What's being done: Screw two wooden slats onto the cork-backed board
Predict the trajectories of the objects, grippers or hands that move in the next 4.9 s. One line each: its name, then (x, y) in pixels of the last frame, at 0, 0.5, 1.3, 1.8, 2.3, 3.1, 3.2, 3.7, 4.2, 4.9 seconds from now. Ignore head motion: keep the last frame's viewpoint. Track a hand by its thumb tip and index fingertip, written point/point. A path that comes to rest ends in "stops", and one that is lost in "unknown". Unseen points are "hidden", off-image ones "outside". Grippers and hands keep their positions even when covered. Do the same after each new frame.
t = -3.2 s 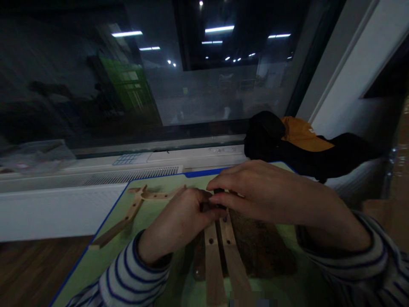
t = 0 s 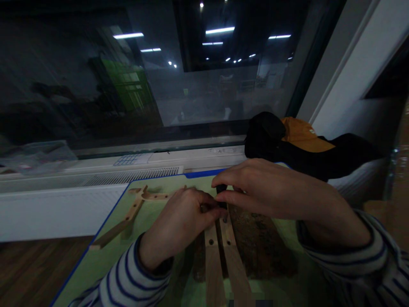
left hand: (223, 208)/(220, 213) (222, 207)/(220, 214) (221, 211)/(218, 218) (223, 210)/(217, 215) (224, 211)/(222, 218) (225, 211)/(223, 214) (226, 210)/(223, 214) (227, 210)/(228, 210) (225, 210)/(225, 218) (224, 209)/(226, 213)
right hand: (222, 198)/(217, 195) (222, 198)/(208, 189) (221, 200)/(215, 199) (220, 199)/(217, 199) (223, 200)/(212, 203) (225, 201)/(220, 199) (225, 200)/(218, 198) (229, 197)/(218, 202) (227, 198)/(218, 197) (227, 198)/(216, 200)

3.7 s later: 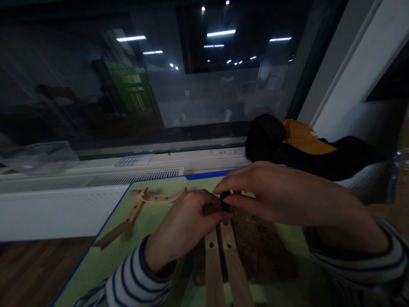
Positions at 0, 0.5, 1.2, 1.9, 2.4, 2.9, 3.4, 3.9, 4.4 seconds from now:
left hand: (228, 213)/(228, 212) (225, 213)/(225, 220) (224, 211)/(226, 216) (223, 213)/(222, 222) (223, 212)/(223, 219) (225, 210)/(222, 219) (224, 212)/(222, 220) (224, 214)/(219, 220) (223, 213)/(223, 220)
right hand: (230, 200)/(219, 204) (227, 201)/(219, 199) (227, 200)/(216, 203) (225, 203)/(222, 201) (225, 199)/(223, 196) (223, 198)/(213, 191) (222, 200)/(224, 205) (219, 201)/(221, 203) (227, 204)/(218, 206)

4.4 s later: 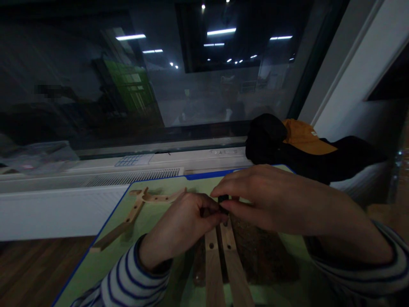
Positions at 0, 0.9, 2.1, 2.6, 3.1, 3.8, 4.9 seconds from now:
left hand: (223, 214)/(223, 222) (217, 214)/(226, 209) (218, 208)/(221, 211) (215, 212)/(221, 207) (216, 209)/(221, 207) (225, 209)/(225, 209) (228, 210)/(227, 213)
right hand: (227, 206)/(218, 208) (229, 203)/(224, 203) (228, 203)/(229, 205) (227, 202)/(224, 204) (228, 201)/(225, 202) (225, 202)/(221, 200) (229, 202)/(222, 205)

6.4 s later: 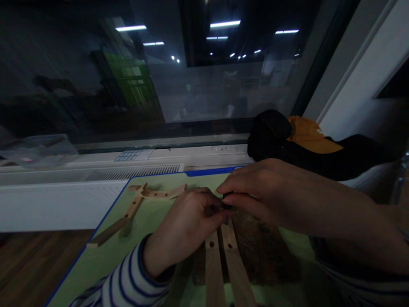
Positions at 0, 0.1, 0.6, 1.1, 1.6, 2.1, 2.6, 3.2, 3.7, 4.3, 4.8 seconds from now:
left hand: (230, 210)/(228, 216) (230, 210)/(227, 220) (229, 209)/(228, 213) (230, 211)/(227, 219) (226, 211)/(227, 226) (227, 212)/(227, 217) (227, 211)/(229, 221) (227, 212)/(224, 220) (228, 212)/(226, 217) (227, 214)/(229, 221) (228, 212)/(225, 219)
right hand: (232, 200)/(224, 203) (232, 201)/(225, 202) (233, 201)/(225, 202) (228, 202)/(231, 205) (228, 203)/(228, 204) (231, 204)/(225, 207) (230, 203)/(234, 208) (229, 201)/(231, 203) (231, 203)/(224, 206) (228, 204)/(231, 205) (229, 201)/(228, 201)

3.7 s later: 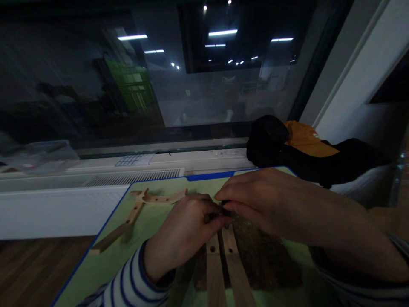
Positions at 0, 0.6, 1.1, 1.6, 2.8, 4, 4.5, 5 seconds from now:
left hand: (228, 217)/(226, 222) (227, 219)/(230, 226) (228, 217)/(225, 224) (225, 216)/(227, 218) (214, 210)/(227, 202) (224, 212)/(226, 217) stops

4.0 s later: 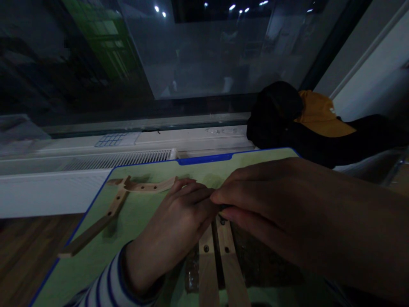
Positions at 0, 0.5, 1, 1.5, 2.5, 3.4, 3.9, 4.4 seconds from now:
left hand: (221, 208)/(223, 213) (217, 208)/(220, 215) (219, 208)/(221, 216) (222, 211)/(218, 215) (214, 216)/(219, 217) (223, 211)/(220, 217) (222, 211)/(222, 223) (223, 214)/(222, 221)

